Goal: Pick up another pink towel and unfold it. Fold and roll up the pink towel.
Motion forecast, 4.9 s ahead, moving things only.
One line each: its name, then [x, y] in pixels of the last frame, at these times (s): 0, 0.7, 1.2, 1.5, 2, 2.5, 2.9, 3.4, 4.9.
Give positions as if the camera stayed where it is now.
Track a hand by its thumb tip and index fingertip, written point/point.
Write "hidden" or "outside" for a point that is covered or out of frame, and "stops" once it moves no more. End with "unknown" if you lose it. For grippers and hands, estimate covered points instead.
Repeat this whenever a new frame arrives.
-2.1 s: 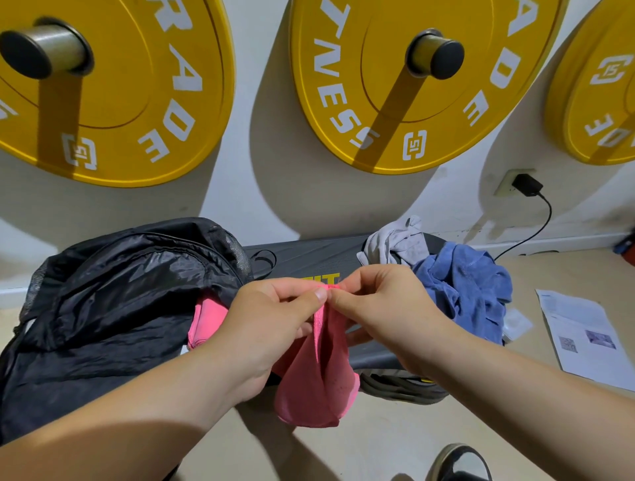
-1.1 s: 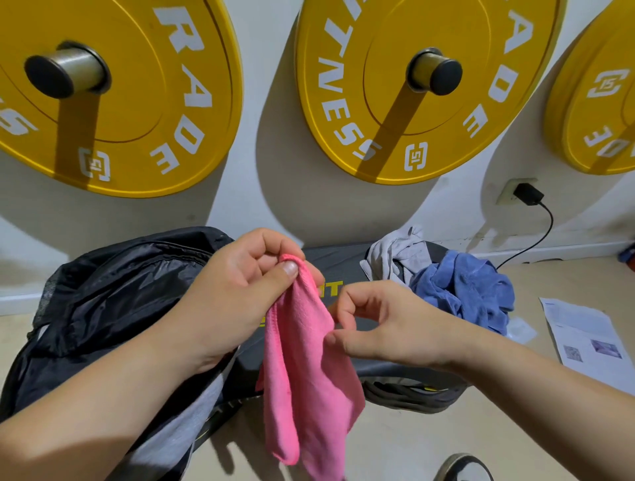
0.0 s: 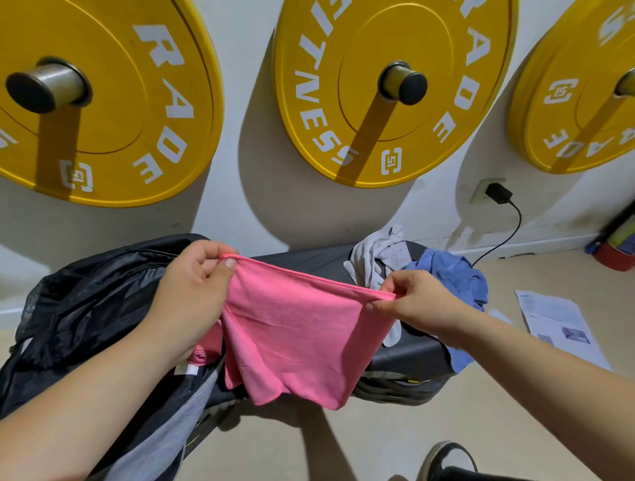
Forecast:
pink towel: [300, 329] [318, 309] [307, 267] [296, 236] [308, 326] [311, 347] [312, 334] [310, 336] [317, 312]
left hand: [230, 260]/[238, 256] [218, 252]/[225, 248] [216, 211]/[225, 207] [219, 233]/[227, 230] [232, 373]/[242, 376] [239, 352]/[244, 358] [240, 311]/[250, 308] [261, 320]/[270, 306] [302, 314]/[287, 319]
right hand: [366, 309]/[386, 305] [414, 254]/[414, 247] [396, 214]/[392, 217] [386, 229]/[383, 228] [383, 355]/[386, 353] [386, 337]/[391, 342] [364, 292]/[363, 297] [335, 298]/[341, 296] [348, 302]/[366, 311]

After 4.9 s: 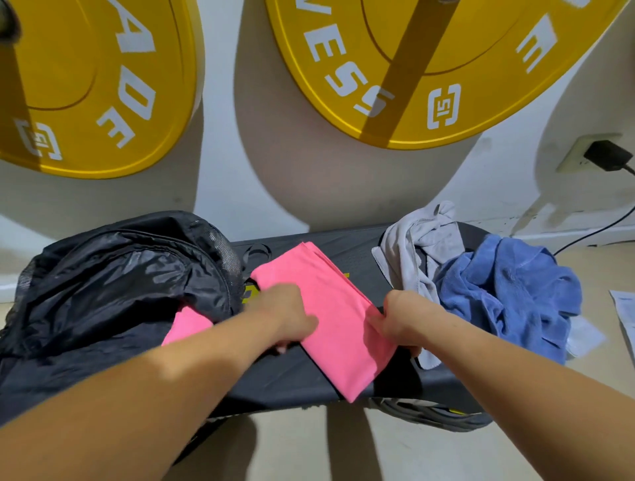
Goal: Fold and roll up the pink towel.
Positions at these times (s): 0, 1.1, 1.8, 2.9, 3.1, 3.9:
pink towel: [329, 315] [295, 324] [295, 321] [297, 333] [298, 331] [298, 339]
left hand: [309, 317]/[290, 322] [272, 394]/[278, 391] [260, 373]/[260, 376] [257, 381]/[259, 383] [253, 378]/[256, 381] [257, 382]/[265, 379]
right hand: [371, 304]/[395, 319] [325, 418]/[322, 381] [333, 361]/[331, 365] [338, 375]/[340, 379] [337, 367]/[349, 367] [338, 370]/[333, 369]

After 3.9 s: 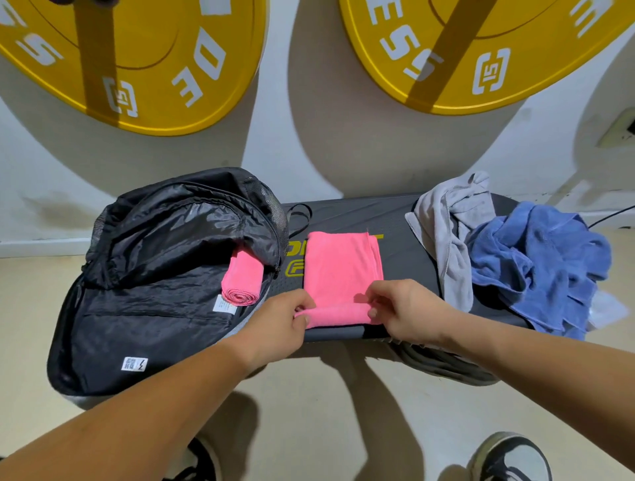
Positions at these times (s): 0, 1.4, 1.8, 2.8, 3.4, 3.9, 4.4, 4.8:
pink towel: [341, 282] [343, 284] [342, 285] [345, 295] [336, 309] [340, 321] [294, 301] [186, 284]
left hand: [304, 316]/[311, 313] [319, 327]/[320, 324] [318, 314]/[327, 296] [314, 306]/[323, 288] [319, 301]/[324, 297] [322, 324]/[327, 315] [289, 324]/[292, 290] [178, 298]/[173, 274]
right hand: [376, 309]/[372, 308] [377, 312]/[376, 302] [378, 312]/[370, 297] [372, 300]/[369, 285] [366, 308]/[361, 298] [359, 335]/[350, 305] [315, 318]/[320, 291] [215, 291]/[218, 256]

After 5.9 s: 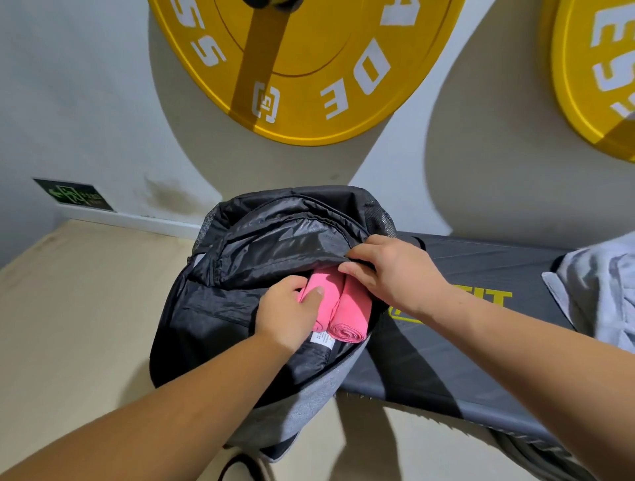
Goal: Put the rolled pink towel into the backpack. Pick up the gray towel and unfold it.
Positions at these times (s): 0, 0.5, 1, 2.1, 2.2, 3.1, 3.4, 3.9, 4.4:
gray towel: [597, 290] [597, 290] [597, 290] [602, 293] [604, 291] outside [492, 387] [510, 379] [511, 436]
left hand: [322, 288]/[317, 294] [326, 297]/[313, 284] [591, 336]/[589, 350] [528, 363]/[521, 363] [527, 360]/[523, 361] outside/[551, 382] [503, 355]/[480, 353] [449, 288]/[412, 319] [562, 368]/[619, 372]
right hand: [339, 262]/[346, 262] [365, 285]/[364, 261] [605, 320]/[604, 315] [605, 343]/[615, 354] [595, 327]/[605, 337] outside outside outside [596, 351]/[598, 364]

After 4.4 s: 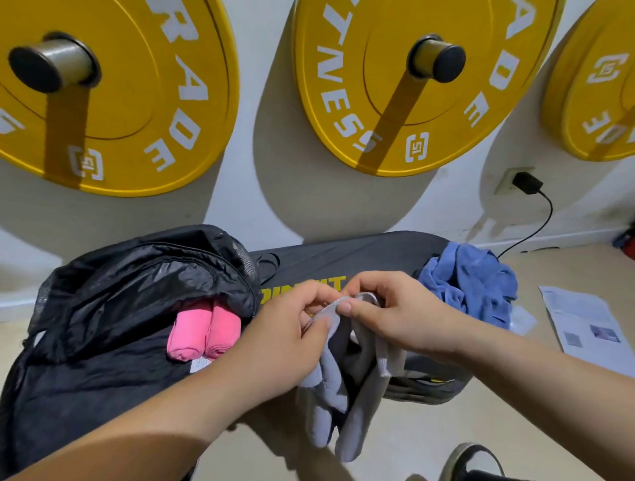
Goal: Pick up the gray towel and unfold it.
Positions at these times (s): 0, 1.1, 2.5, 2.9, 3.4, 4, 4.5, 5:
gray towel: [345, 375] [346, 357] [327, 378] [344, 372] [343, 372] [306, 345] [343, 306] [353, 299]
left hand: [326, 317]/[346, 309] [353, 302]/[356, 315] [323, 315]/[329, 322] [328, 305]/[347, 303] [338, 307]/[350, 301] [270, 256]/[283, 255] [239, 261]/[252, 261] [253, 260]/[263, 257]
right hand: [339, 301]/[342, 308] [360, 294]/[359, 279] [353, 299]/[346, 305] [342, 296]/[344, 300] [333, 298]/[344, 295] [376, 337]/[392, 337] [427, 245]/[416, 258] [445, 234]/[435, 245]

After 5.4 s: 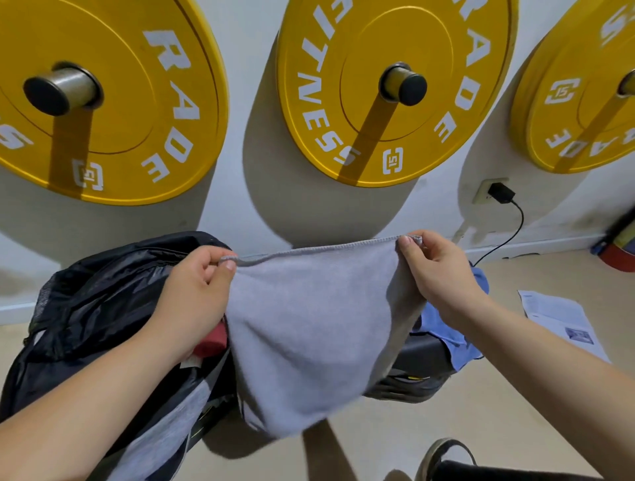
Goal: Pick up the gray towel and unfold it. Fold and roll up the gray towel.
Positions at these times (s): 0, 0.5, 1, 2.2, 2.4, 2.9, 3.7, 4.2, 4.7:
gray towel: [316, 332] [314, 336] [326, 311] [320, 310] [325, 310] [321, 316] [317, 296] [335, 288] [332, 304]
left hand: [232, 262]/[240, 264] [237, 292]/[240, 298] [265, 257]/[266, 263] [254, 342]/[256, 345] [276, 307]/[278, 307] [273, 303]/[274, 298] [274, 255]/[273, 253] [328, 309]/[317, 311] [301, 345]/[302, 342]
right hand: [404, 236]/[399, 252] [387, 270]/[386, 281] [368, 247]/[365, 252] [381, 327]/[387, 324] [362, 288]/[379, 295] [356, 287]/[360, 285] [364, 303]/[369, 308] [373, 303]/[386, 318] [360, 340]/[372, 354]

